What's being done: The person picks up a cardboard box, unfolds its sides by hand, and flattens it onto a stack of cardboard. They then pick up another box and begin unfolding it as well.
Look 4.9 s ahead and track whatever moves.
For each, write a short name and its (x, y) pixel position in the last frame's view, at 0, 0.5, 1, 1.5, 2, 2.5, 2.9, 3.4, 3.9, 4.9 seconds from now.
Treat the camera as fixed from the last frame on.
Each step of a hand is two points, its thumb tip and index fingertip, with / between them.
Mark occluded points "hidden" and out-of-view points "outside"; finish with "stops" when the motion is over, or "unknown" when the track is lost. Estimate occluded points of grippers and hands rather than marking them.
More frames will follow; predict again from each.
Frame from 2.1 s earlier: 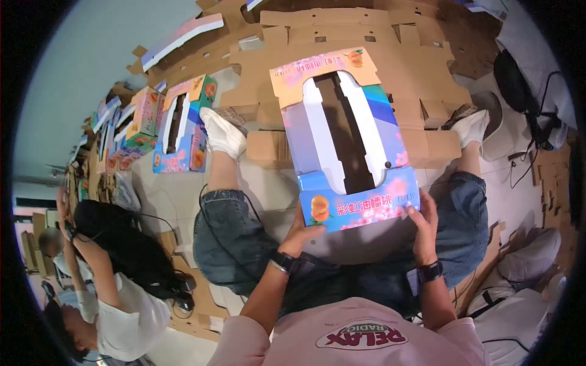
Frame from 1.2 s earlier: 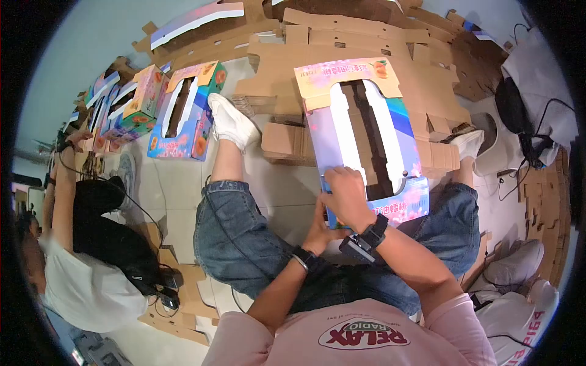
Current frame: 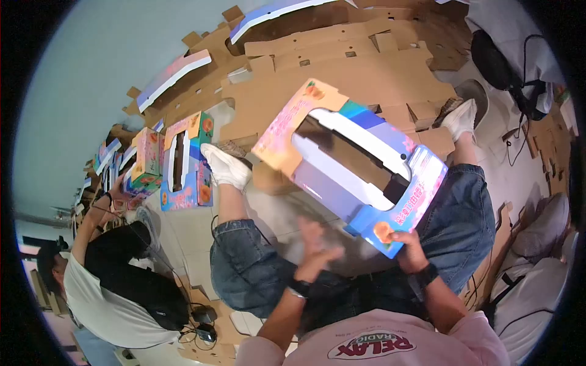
colorful printed cardboard fruit box: (353, 165) (359, 180) (350, 171) (346, 164) (338, 161) (351, 162) (353, 161) (361, 159) stops
left hand: (334, 249)/(301, 220) (271, 222)/(276, 213) (283, 228)/(288, 223) (272, 229)/(285, 223) (302, 240)/(311, 235) (344, 240)/(349, 232) (355, 236)/(359, 228) (397, 239)/(394, 224) (407, 214)/(403, 196) (344, 204)/(329, 176)
right hand: (396, 235)/(389, 222) (455, 214)/(439, 188) (433, 163)/(427, 156) (448, 134)/(434, 137) (418, 117)/(404, 117) (387, 215)/(382, 203) (378, 247)/(385, 210) (385, 246)/(393, 206) (385, 249)/(395, 208) (400, 243)/(396, 209)

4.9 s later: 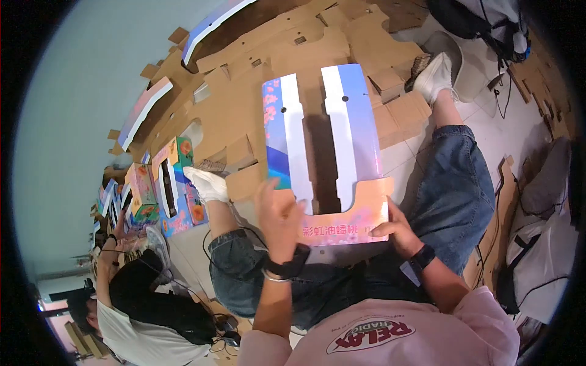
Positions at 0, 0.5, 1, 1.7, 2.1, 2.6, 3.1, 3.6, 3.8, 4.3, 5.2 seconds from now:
colorful printed cardboard fruit box: (323, 154) (341, 143) (336, 139) (332, 144) (329, 151) (325, 158) (318, 159) (323, 149) (311, 149) (288, 73) (313, 101)
left hand: (306, 206)/(283, 182) (315, 230)/(318, 206) (326, 233)/(314, 205) (329, 240)/(323, 212) (306, 223)/(319, 208) (315, 211)/(314, 198) (295, 205)/(302, 197) (289, 207)/(298, 197) (278, 211)/(288, 199) (256, 138)/(276, 117) (285, 173)/(262, 155)
right hand: (377, 233)/(371, 195) (405, 182)/(402, 169) (309, 207)/(303, 180) (305, 209)/(304, 212) (319, 226)/(319, 227) (324, 243)/(324, 244) (348, 268)/(356, 263) (428, 227)/(447, 195) (442, 223)/(454, 196) (460, 203)/(465, 186) (428, 177)/(424, 172)

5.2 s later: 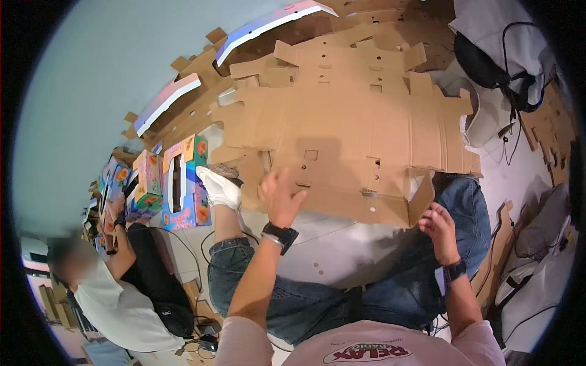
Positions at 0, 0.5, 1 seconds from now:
colorful printed cardboard fruit box: (341, 128) (335, 135) (315, 141)
left hand: (302, 191)/(284, 170) (269, 200)/(255, 199) (231, 186)/(221, 176)
right hand: (434, 213)/(431, 208) (411, 188)/(409, 191) (417, 162)/(416, 133)

